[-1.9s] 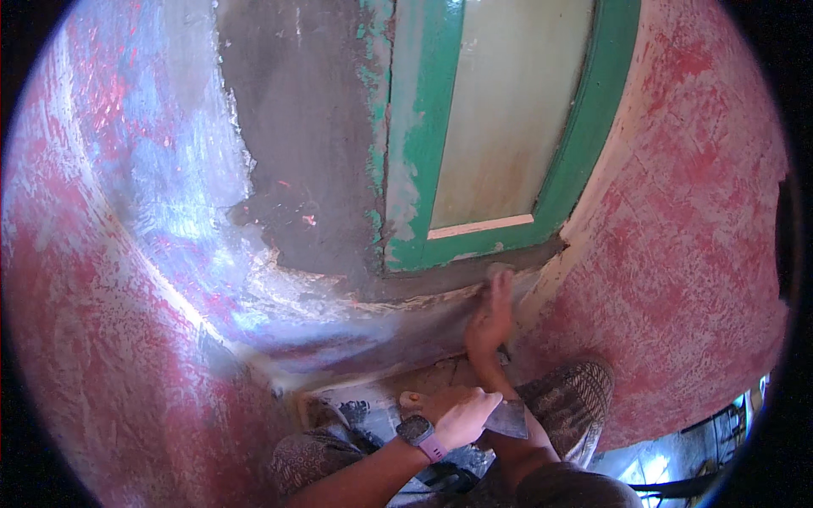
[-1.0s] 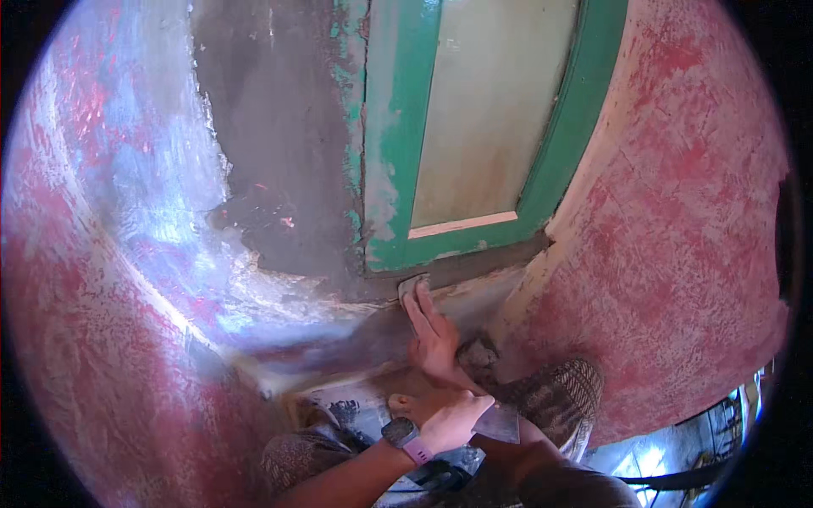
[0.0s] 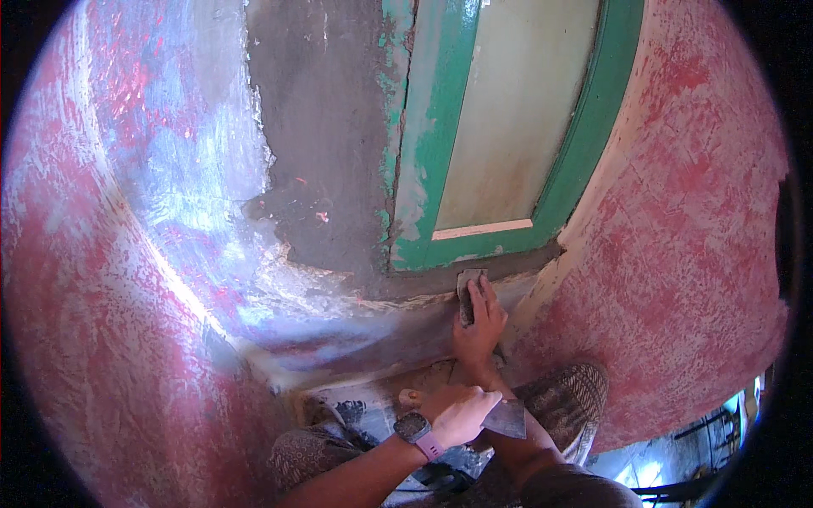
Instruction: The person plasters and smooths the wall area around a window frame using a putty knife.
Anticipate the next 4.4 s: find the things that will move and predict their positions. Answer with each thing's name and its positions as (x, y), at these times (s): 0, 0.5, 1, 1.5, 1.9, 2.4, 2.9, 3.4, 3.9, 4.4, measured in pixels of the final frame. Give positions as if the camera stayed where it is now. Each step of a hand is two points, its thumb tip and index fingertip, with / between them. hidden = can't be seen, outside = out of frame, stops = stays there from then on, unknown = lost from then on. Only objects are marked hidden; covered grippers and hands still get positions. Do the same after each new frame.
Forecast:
putty knife with wooden handle: (497, 417) (499, 419) (502, 419) (498, 421) (500, 421) (505, 420) (502, 421) (506, 420) (499, 418) (420, 325)
small flat cement-stained smoothing pad: (471, 290) (442, 295) (500, 280) (434, 296) (428, 296) (475, 282) (437, 294) (492, 284) (441, 291) (487, 296)
left hand: (473, 419)/(497, 396) (475, 421)/(499, 397) (477, 420)/(500, 396) (475, 423)/(495, 401) (476, 422)/(498, 400) (480, 422)/(503, 402) (477, 424)/(499, 401) (480, 422)/(504, 399) (475, 421)/(502, 395) (456, 318)/(436, 303)
right hand: (464, 310)/(472, 282) (457, 321)/(454, 286) (477, 308)/(486, 274) (450, 330)/(452, 288) (447, 323)/(444, 287) (459, 319)/(465, 278) (460, 320)/(461, 285) (466, 315)/(480, 279) (457, 323)/(455, 286) (494, 307)/(489, 287)

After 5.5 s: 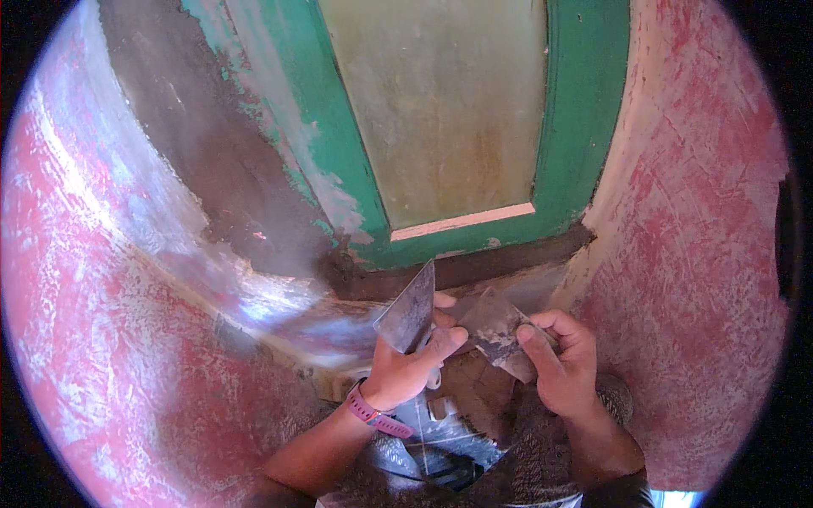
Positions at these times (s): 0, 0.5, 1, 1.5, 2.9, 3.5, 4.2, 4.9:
putty knife with wooden handle: (410, 323) (424, 318) (424, 331) (451, 411) (426, 433) (436, 432) (431, 427) (431, 422)
small flat cement-stained smoothing pad: (500, 331) (501, 332) (511, 347) (580, 247) (522, 260) (493, 269) (487, 269) (594, 232)
left hand: (461, 330)/(445, 300) (463, 327)/(451, 301) (453, 336)/(446, 315) (436, 423)/(451, 391) (411, 437)/(424, 424) (422, 435)/(436, 424) (411, 430)/(432, 414) (414, 425)/(433, 408)
right hand: (522, 330)/(519, 331) (512, 331)/(514, 324) (520, 328)/(519, 315) (579, 256)/(585, 246) (511, 293)/(514, 259) (501, 303)/(504, 263) (490, 308)/(492, 267) (582, 262)/(598, 230)

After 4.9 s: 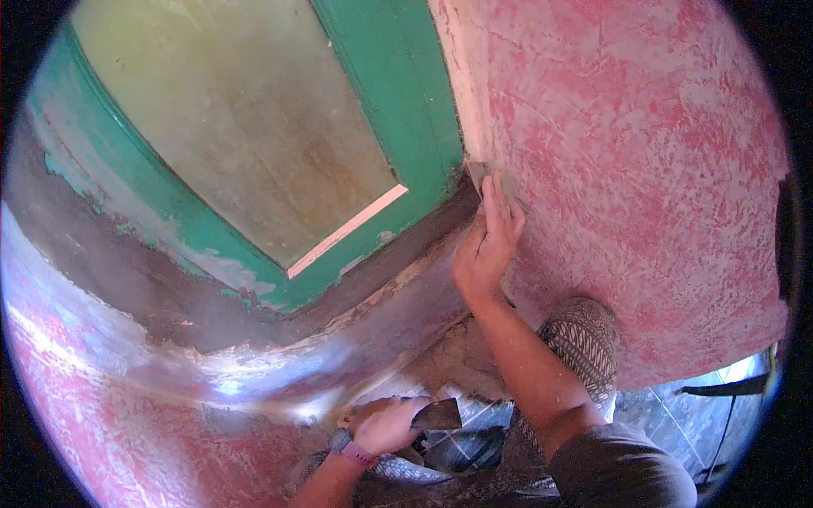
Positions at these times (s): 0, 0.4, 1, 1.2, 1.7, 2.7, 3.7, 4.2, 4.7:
putty knife with wooden handle: (433, 417) (437, 414) (364, 368) (344, 355) (314, 353) (439, 213) (444, 206) (442, 208) (446, 200)
small flat cement-stained smoothing pad: (485, 179) (433, 204) (391, 276) (389, 340) (349, 336) (363, 414) (350, 406) stops
left hand: (419, 426)/(428, 403) (424, 422)/(434, 400) (379, 373)/(382, 347) (349, 356)/(364, 353) (313, 356)/(320, 340) (375, 407)/(371, 408) (363, 396)/(354, 397) stops
right hand: (488, 212)/(488, 175) (441, 248)/(429, 207) (416, 280)/(401, 261) (381, 347)/(365, 323) (343, 417)/(363, 313) (429, 239)/(448, 208) (436, 227)/(456, 197) stops

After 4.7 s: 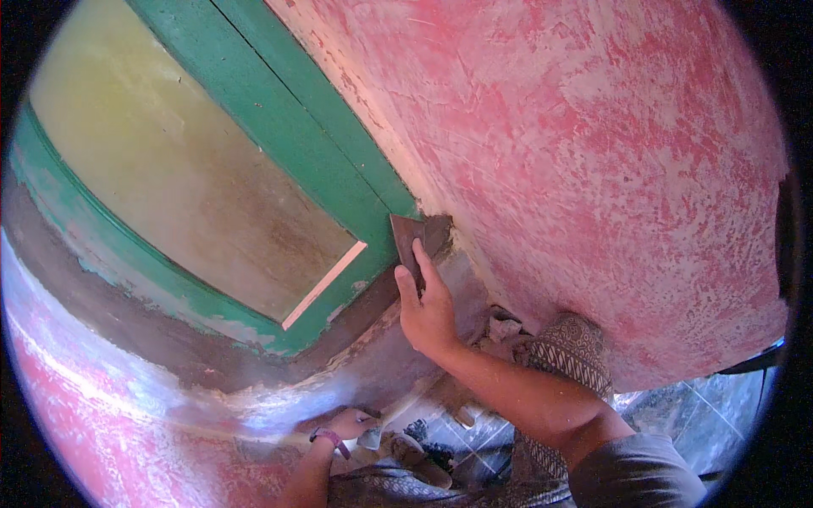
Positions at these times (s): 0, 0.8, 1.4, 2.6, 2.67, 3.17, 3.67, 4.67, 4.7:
putty knife with wooden handle: (409, 245) (442, 278) (448, 267) (442, 275) (449, 263) (437, 275) (443, 270) (435, 288) (433, 293)
right hand: (402, 269)/(420, 244) (433, 294)/(454, 276) (436, 282)/(448, 267) (432, 289)/(443, 275) (438, 282)/(448, 269) (432, 289)/(449, 270) (435, 283)/(446, 271) (430, 297)/(441, 284) (429, 300)/(441, 285)

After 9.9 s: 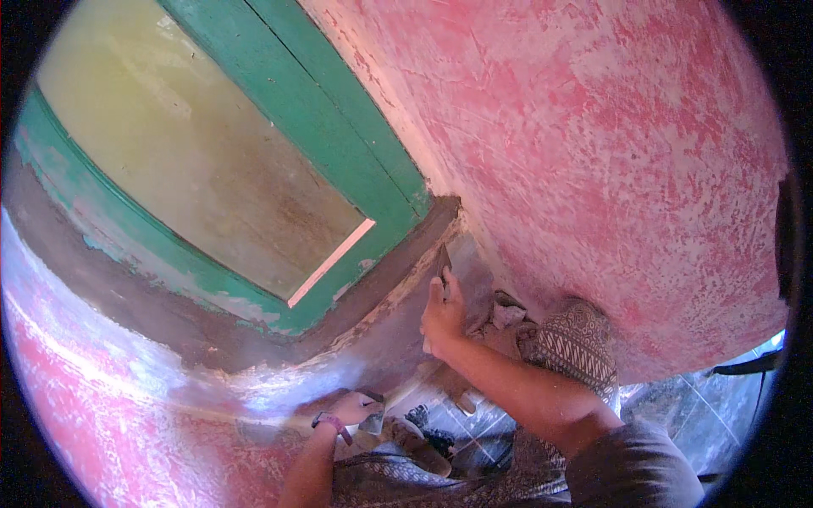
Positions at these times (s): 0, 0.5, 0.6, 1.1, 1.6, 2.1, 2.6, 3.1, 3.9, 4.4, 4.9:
putty knife with wooden handle: (443, 265) (450, 261) (429, 280) (431, 278) (412, 276) (439, 291) (487, 314) (456, 259) (474, 295) (439, 305) (422, 244)
small flat cement-stained smoothing pad: (372, 419) (369, 421) (371, 421) (367, 425) (375, 406) (400, 385) (482, 332) (471, 358) (450, 404) (408, 411) (430, 385)
left hand: (383, 407)/(379, 407) (380, 410)/(376, 411) (380, 409)/(376, 410) (379, 414)/(374, 415) (386, 395)/(382, 394) (406, 380)/(406, 376) (483, 347)/(471, 341) (448, 392)/(448, 385) (457, 421)/(448, 416) (424, 406)/(415, 404) (442, 383)/(435, 382)
right hand: (436, 274)/(449, 261) (445, 270)/(454, 262) (422, 292)/(432, 281) (423, 290)/(432, 280) (408, 286)/(417, 273) (433, 306)/(436, 287) (493, 329)/(488, 300) (454, 258)/(456, 243) (463, 296)/(475, 285) (432, 312)/(442, 295) (419, 258)/(426, 235)

